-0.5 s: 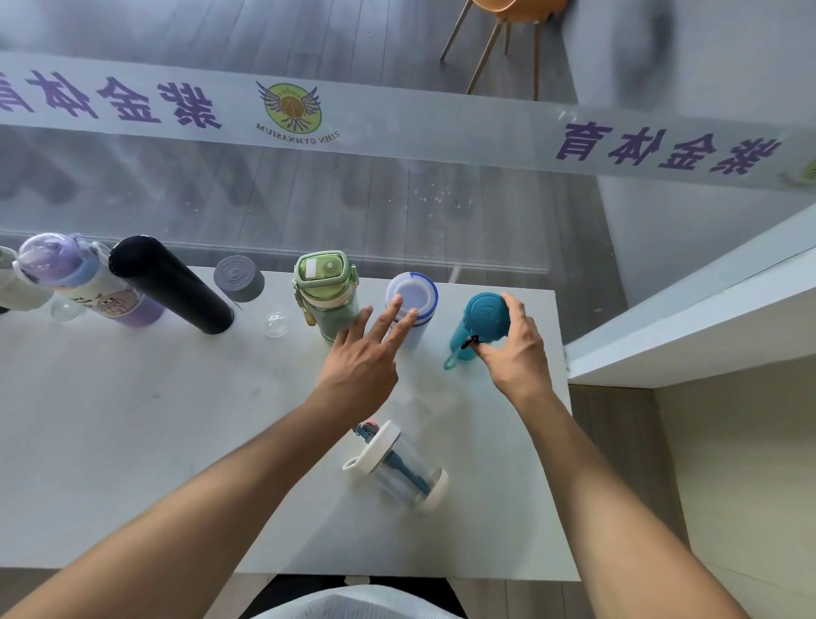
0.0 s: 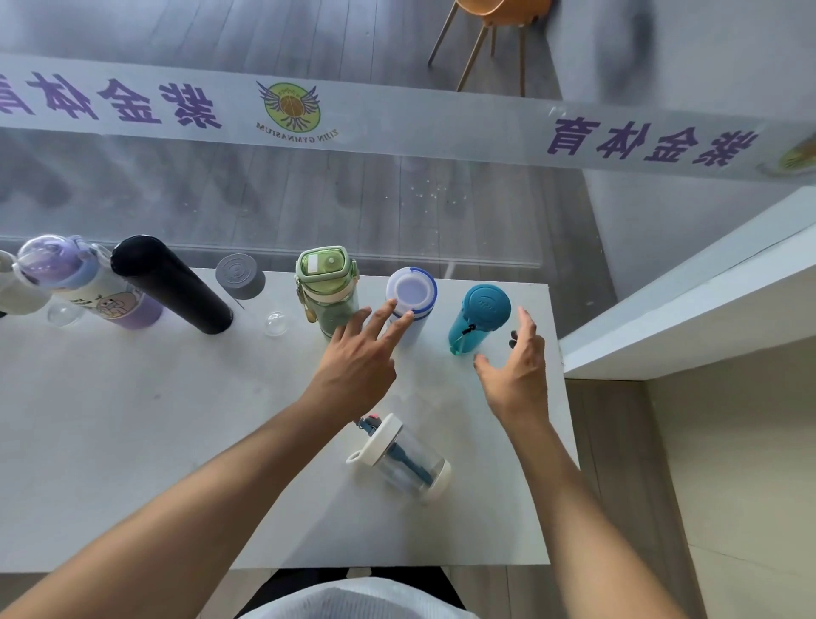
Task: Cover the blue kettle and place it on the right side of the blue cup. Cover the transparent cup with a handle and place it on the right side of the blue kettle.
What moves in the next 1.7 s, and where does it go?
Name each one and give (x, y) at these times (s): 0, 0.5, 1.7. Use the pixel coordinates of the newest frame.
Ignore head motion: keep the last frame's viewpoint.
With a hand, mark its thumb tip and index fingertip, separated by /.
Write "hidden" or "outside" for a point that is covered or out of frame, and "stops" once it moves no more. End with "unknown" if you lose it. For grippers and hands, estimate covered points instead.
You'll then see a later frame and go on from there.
transparent cup with white lid and handle: (403, 459) (387, 447) (510, 382)
left hand: (388, 359)/(406, 307) (322, 432)/(334, 399) (378, 429)/(387, 397)
right hand: (476, 356)/(521, 311) (371, 435)/(397, 382) (490, 401)/(536, 363)

